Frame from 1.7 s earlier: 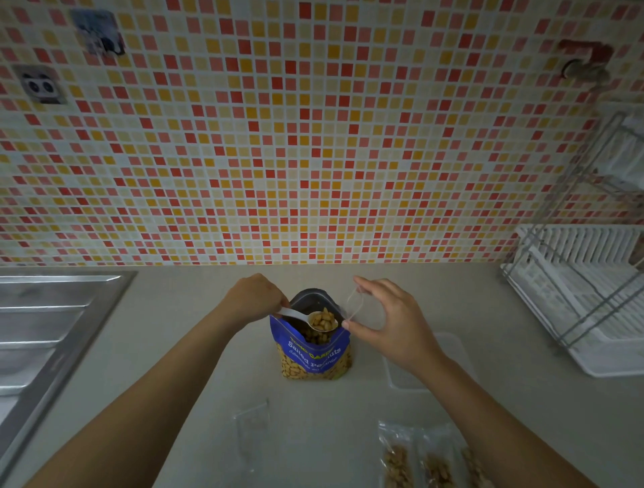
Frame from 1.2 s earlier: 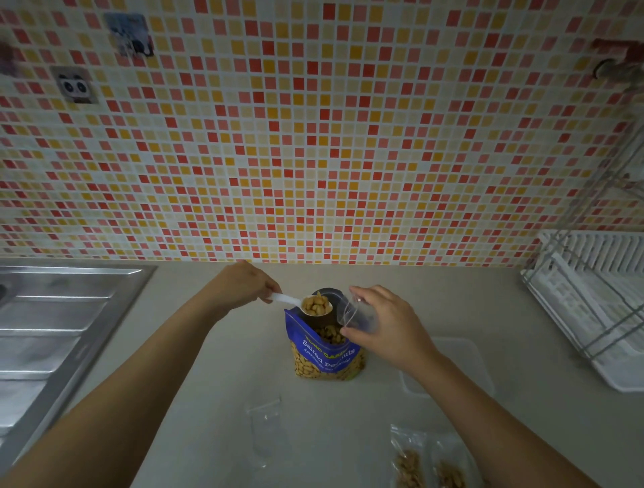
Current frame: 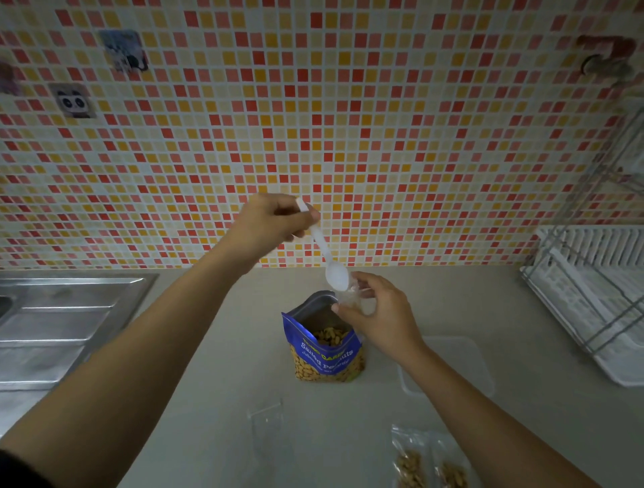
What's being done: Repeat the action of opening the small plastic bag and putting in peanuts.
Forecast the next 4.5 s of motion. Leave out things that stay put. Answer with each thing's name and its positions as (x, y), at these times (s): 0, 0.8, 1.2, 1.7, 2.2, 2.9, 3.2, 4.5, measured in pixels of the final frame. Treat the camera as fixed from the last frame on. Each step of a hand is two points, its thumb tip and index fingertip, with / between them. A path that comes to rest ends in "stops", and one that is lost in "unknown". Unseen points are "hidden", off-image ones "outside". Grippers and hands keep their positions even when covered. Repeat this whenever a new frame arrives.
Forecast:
white plastic spoon: (323, 246) (327, 300) (328, 320) (323, 320) (320, 319) (297, 305) (288, 277) (306, 297)
small clear zip bag: (354, 300) (368, 299) (369, 299) (370, 301) (370, 300) (359, 309) (353, 315) (345, 310)
left hand: (310, 207)/(312, 215) (322, 304)/(325, 305) (316, 297)/(323, 303) (298, 300)/(307, 302) (285, 304)/(291, 306) (260, 296)/(268, 297) (250, 262)/(257, 262) (299, 260)/(294, 271)
right hand: (332, 304)/(349, 272) (349, 298)/(365, 266) (349, 299)/(365, 266) (350, 301)/(366, 266) (350, 302)/(367, 266) (340, 312)/(356, 276) (333, 320)/(350, 284) (325, 293)/(346, 267)

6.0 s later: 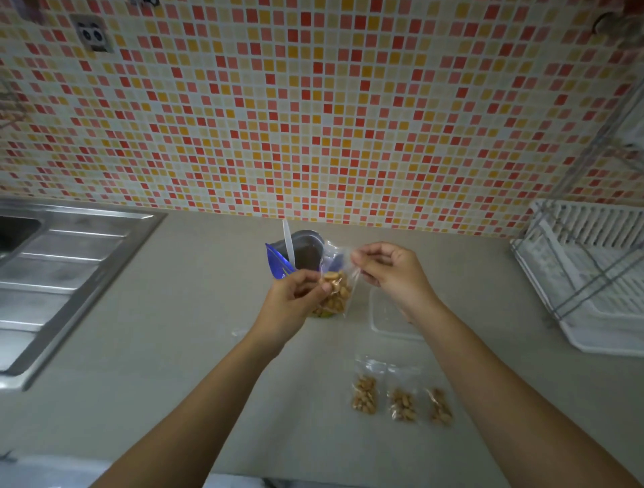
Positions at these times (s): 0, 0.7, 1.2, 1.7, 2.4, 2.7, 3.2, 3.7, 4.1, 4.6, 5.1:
small clear zip bag: (337, 284) (332, 383) stops
small clear zip bag: (247, 346) (247, 346) (247, 346) (239, 343) (251, 353) (250, 331) (279, 267) (325, 235) (328, 243) (325, 222) (327, 227)
left hand: (328, 291)/(330, 287) (322, 376)/(313, 377) (248, 352)/(229, 350) (233, 351)/(228, 338) (236, 353)/(233, 313) (230, 327)/(227, 297) (258, 235)/(259, 222) (313, 240)/(314, 233) (313, 231)/(320, 235) (312, 211)/(318, 213) (311, 216)/(319, 219)
right hand: (351, 259)/(354, 256) (341, 356)/(341, 351) (291, 363)/(293, 351) (273, 375)/(284, 364) (264, 345)/(267, 338) (268, 333)/(270, 322) (307, 269)/(307, 256) (330, 219)/(333, 212) (328, 225)/(333, 211) (333, 218)/(333, 197) (309, 240)/(327, 197)

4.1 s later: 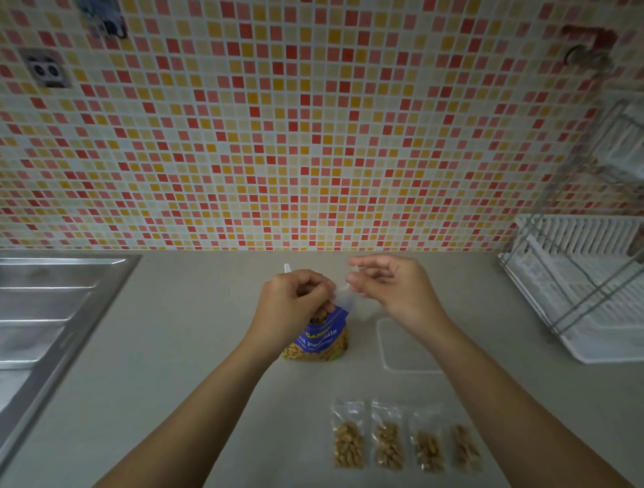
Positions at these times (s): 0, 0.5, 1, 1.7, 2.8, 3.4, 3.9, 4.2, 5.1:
white plastic spoon: (287, 269) (287, 269) (287, 269) (287, 269) (310, 314) (312, 302) (299, 296) (281, 293) (298, 262)
small clear zip bag: (344, 295) (336, 271) (338, 275) (356, 272) (360, 273) (357, 273) (354, 275) (346, 292) (334, 288)
left hand: (327, 284)/(336, 288) (323, 261)/(330, 262) (320, 265)/(329, 267) (304, 241)/(301, 231) (313, 287)/(305, 291) (292, 281)/(294, 292) (266, 278)/(275, 282) (249, 279)/(257, 280) (286, 237)/(292, 239)
right hand: (345, 277)/(347, 260) (347, 266)/(343, 242) (322, 292)/(335, 242) (337, 272)/(346, 237) (345, 277)/(357, 234) (340, 277)/(352, 233) (336, 284)/(346, 240) (330, 301)/(336, 258) (312, 293)/(323, 259)

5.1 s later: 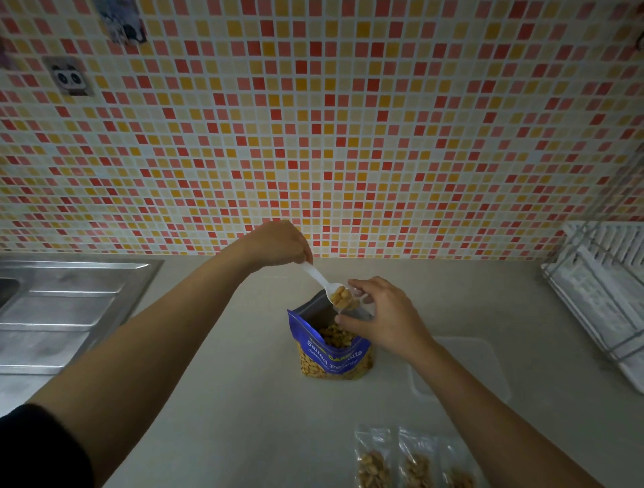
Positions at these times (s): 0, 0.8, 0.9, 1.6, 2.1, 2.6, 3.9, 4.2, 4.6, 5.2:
white plastic spoon: (321, 280) (326, 303) (329, 319) (339, 318) (327, 319) (306, 315) (317, 262) (320, 262) (331, 269) (325, 226)
small clear zip bag: (359, 307) (374, 293) (374, 283) (396, 271) (394, 279) (383, 290) (356, 306) stops
left hand: (308, 252)/(315, 253) (325, 279)/(322, 280) (333, 294)/(330, 290) (323, 296)/(330, 296) (295, 297)/(304, 299) (270, 299)/(278, 299) (288, 235)/(296, 237) (296, 232)/(303, 235) (315, 236)/(320, 234) (308, 178)/(310, 184)
right hand: (335, 314)/(347, 275) (349, 289)/(367, 253) (354, 281)/(372, 245) (378, 269)/(399, 236) (376, 275)/(397, 242) (362, 294)/(387, 256) (335, 304)/(356, 270) stops

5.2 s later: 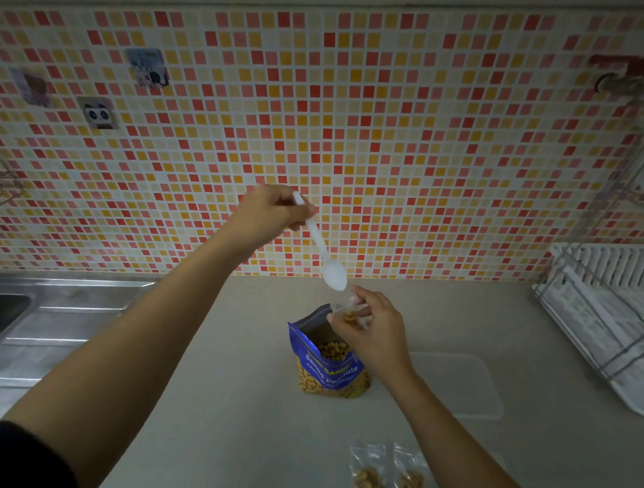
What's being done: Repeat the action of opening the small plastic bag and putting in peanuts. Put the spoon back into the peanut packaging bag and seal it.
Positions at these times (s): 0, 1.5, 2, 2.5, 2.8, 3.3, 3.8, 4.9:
white plastic spoon: (320, 242) (331, 328) (331, 328) (331, 328) (331, 328) (310, 315) (262, 408) (254, 442)
small clear zip bag: (349, 315) (318, 399) (320, 474) (324, 482) stops
left hand: (305, 201)/(307, 206) (306, 410)/(309, 407) (308, 480)/outside (271, 378)/(274, 384) (338, 304)/(333, 285) (308, 286)/(304, 289) (230, 449)/(239, 446) (275, 393)/(253, 359)
right hand: (332, 314)/(350, 284) (335, 370)/(339, 371) (332, 440)/(335, 438) (384, 375)/(383, 378) (361, 322)/(364, 316) (360, 321)/(353, 332) (360, 317)/(362, 335) (362, 317)/(355, 321)

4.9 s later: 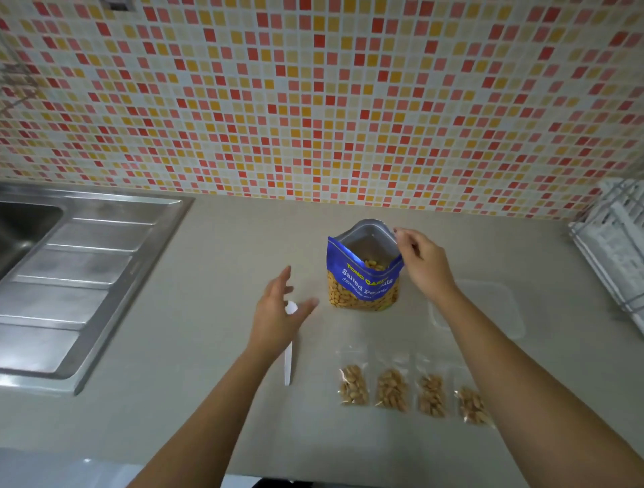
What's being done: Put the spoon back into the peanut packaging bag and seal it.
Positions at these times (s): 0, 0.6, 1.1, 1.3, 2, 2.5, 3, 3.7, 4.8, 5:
blue salted peanuts pouch: (363, 271) (365, 270) (369, 268) (369, 268) (371, 271) (372, 276) (372, 272) (368, 268) (358, 189) (359, 186)
left hand: (313, 300)/(290, 271) (344, 257)/(347, 249) (356, 252)/(354, 235) (365, 252)/(364, 241) (402, 248)/(396, 242) (406, 245)/(401, 244) (360, 247)/(347, 243) (340, 243)/(327, 232) (348, 185)/(334, 180) (347, 184)/(333, 180)
right hand: (401, 236)/(393, 240) (401, 273)/(399, 257) (405, 265)/(406, 254) (407, 259)/(405, 256) (418, 255)/(411, 252) (416, 257)/(412, 258) (417, 256)/(415, 258) (410, 261)/(415, 241) (366, 200)/(378, 185) (367, 199)/(378, 186)

